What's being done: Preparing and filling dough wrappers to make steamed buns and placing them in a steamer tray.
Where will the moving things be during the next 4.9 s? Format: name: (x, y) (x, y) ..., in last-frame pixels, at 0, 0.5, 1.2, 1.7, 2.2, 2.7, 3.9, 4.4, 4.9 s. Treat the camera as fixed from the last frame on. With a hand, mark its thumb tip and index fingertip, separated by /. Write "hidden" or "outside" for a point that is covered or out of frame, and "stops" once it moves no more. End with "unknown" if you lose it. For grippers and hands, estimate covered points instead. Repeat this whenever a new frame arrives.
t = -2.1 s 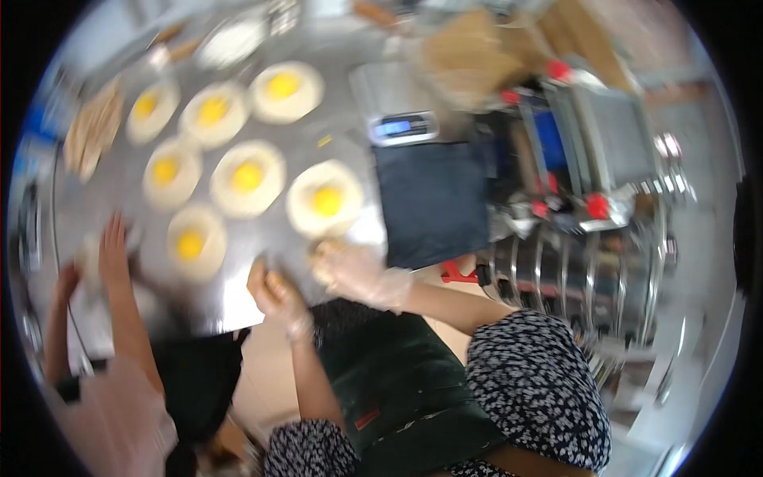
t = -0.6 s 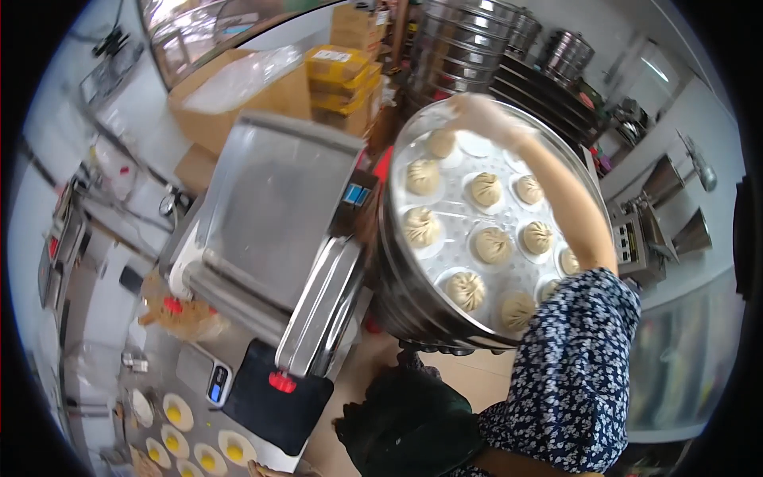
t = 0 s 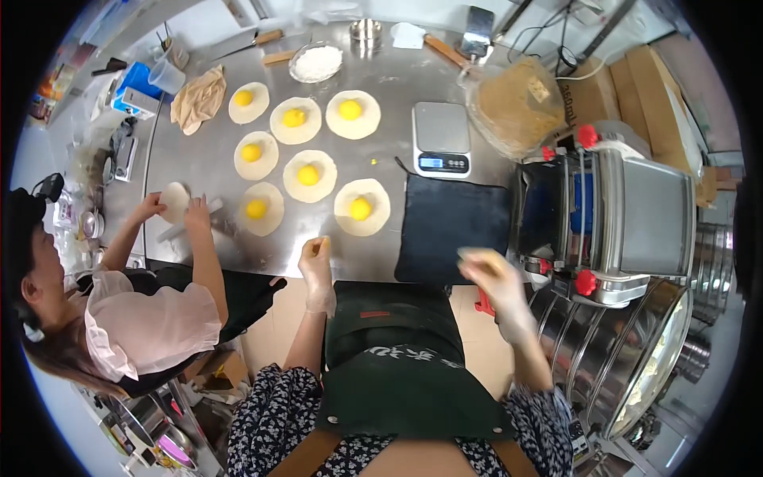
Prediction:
left hand: (323, 241)/(323, 241) (348, 211)/(339, 206) (349, 215)/(344, 213) (359, 191)/(385, 179) (361, 180)/(383, 153) (356, 178)/(378, 159) (334, 188)/(372, 164) (352, 188)/(382, 165) (407, 209)/(401, 175)
right hand: (468, 274)/(468, 259) (384, 201)/(392, 197) (375, 209)/(378, 198) (395, 196)/(399, 165) (340, 251)/(340, 173) (413, 209)/(410, 186) (394, 224)/(401, 207) (398, 229)/(398, 199) (400, 224)/(404, 204)

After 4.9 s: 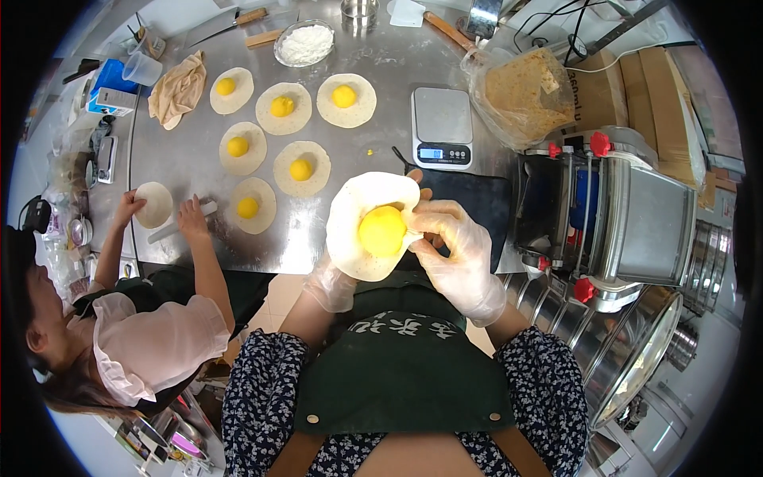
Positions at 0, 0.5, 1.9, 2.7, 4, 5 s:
dough wrapper with yellow filling: (377, 228) (380, 223) (386, 220) (384, 218) (387, 219) (388, 207)
left hand: (417, 229)/(411, 191) (397, 224)/(396, 194) (403, 228)/(405, 202) (380, 228)/(384, 186) (397, 213)/(410, 198) (401, 211)/(396, 177)
right hand: (407, 239)/(414, 223) (412, 234)/(418, 207) (405, 239)/(406, 221) (413, 230)/(415, 214) (403, 237)/(400, 218) (400, 225)/(409, 200)

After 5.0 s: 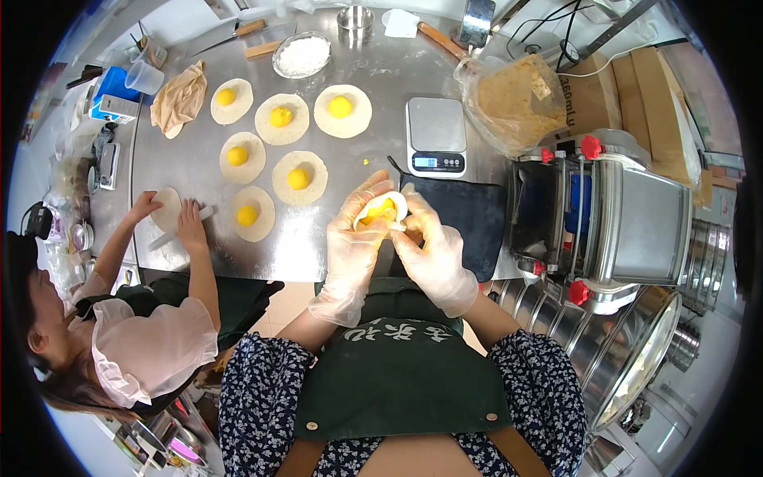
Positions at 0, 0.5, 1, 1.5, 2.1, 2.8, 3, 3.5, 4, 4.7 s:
dough wrapper with yellow filling: (381, 213) (390, 221) (400, 220) (400, 210) (404, 218) (399, 234) (403, 251) (429, 288) (436, 280) (391, 317)
left hand: (394, 217)/(389, 185) (396, 224)/(407, 196) (391, 221)/(403, 186) (395, 217)/(404, 183) (403, 230)/(408, 189) (370, 200)/(408, 201) (404, 200)/(431, 219) (433, 233)/(461, 270) (395, 256)/(442, 237) (343, 297)/(400, 274)
right hand: (393, 231)/(401, 206) (401, 232)/(409, 207) (402, 230)/(410, 212) (405, 223)/(409, 203) (406, 234)/(410, 219) (409, 254)/(413, 243) (422, 272)/(418, 263) (440, 294)/(425, 286) (441, 297)/(447, 282) (397, 332)/(405, 315)

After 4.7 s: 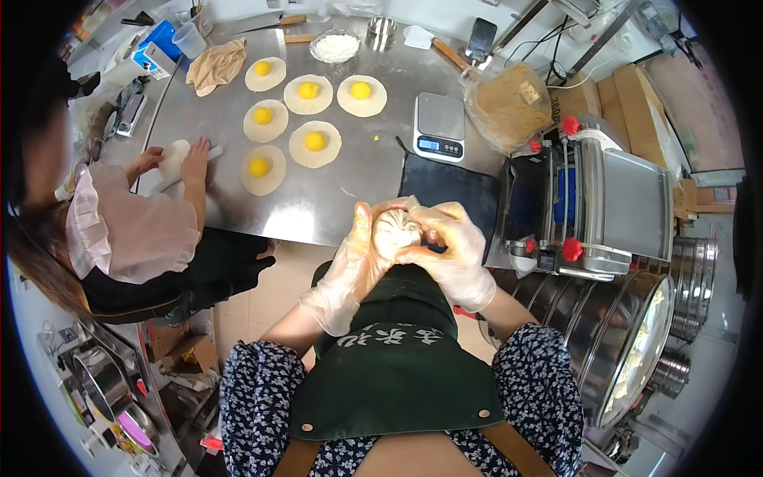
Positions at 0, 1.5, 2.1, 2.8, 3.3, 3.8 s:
dough wrapper with yellow filling: (397, 234) (363, 208) (361, 213) (362, 216) stops
left hand: (354, 199)/(407, 203) (338, 208)/(330, 185) (345, 220)/(338, 198) (335, 219)/(336, 200) (335, 217)/(337, 194) unknown
right hand: (402, 251)/(412, 224) (366, 227)/(386, 191) (385, 208)/(382, 187) (379, 215)/(378, 193) (387, 211)/(382, 193) (390, 208)/(379, 193)

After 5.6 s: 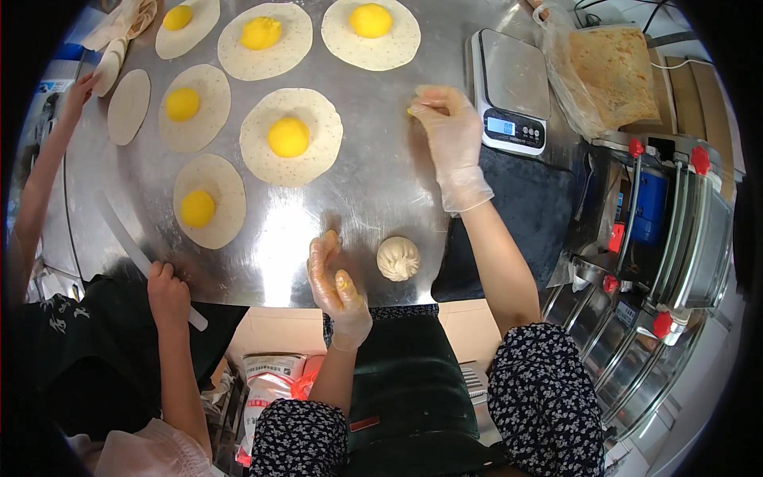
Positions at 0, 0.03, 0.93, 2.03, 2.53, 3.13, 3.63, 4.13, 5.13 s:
dough wrapper with yellow filling: (398, 258) (398, 258) (396, 257) (398, 256) (394, 258) (418, 256) (684, 354) (666, 308) hidden
small yellow filling crumb: (410, 111) (412, 110) hidden (402, 268) (399, 271) hidden hidden hidden hidden
left hand: (339, 273)/(317, 241) (338, 273)/(316, 241) (412, 274)/(382, 249) (405, 273)/(393, 263) (329, 264)/(323, 242) (342, 244)/(338, 224) (391, 195)/(380, 187) (345, 227)/(333, 218) (355, 249)/(347, 242)
right hand: (412, 105)/(421, 92) (416, 104)/(425, 93) (434, 282)/(422, 265) (424, 286)/(418, 267) (414, 286)/(427, 235) (416, 273)/(418, 256) (675, 359)/(684, 347) (666, 307)/(666, 300) (651, 363)/(670, 330)

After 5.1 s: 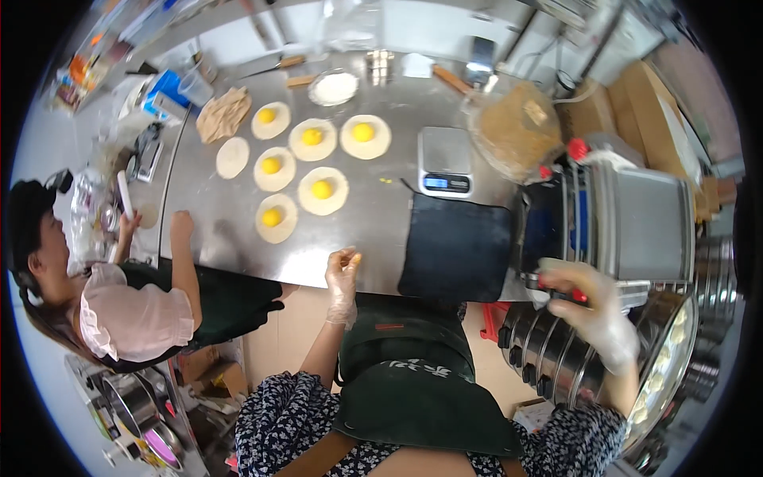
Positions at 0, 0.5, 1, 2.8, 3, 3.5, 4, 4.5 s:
dough wrapper with yellow filling: (322, 190) (336, 193) (337, 195) (373, 219) (374, 217) (371, 220) (359, 238) (360, 248)
left hand: (353, 256)/(349, 252) (309, 193)/(306, 193) (317, 192)/(310, 189) (367, 208)/(394, 190) (347, 194)/(384, 182) (370, 205)/(391, 184) (408, 234)/(395, 215) (398, 246)/(386, 223)
right hand: (553, 309)/(553, 269) (355, 186)/(364, 180) (350, 189)/(356, 187) (403, 218)/(406, 174) (417, 241)/(417, 221) (402, 240)/(407, 226) (396, 255)/(392, 229) (397, 265)/(395, 238)

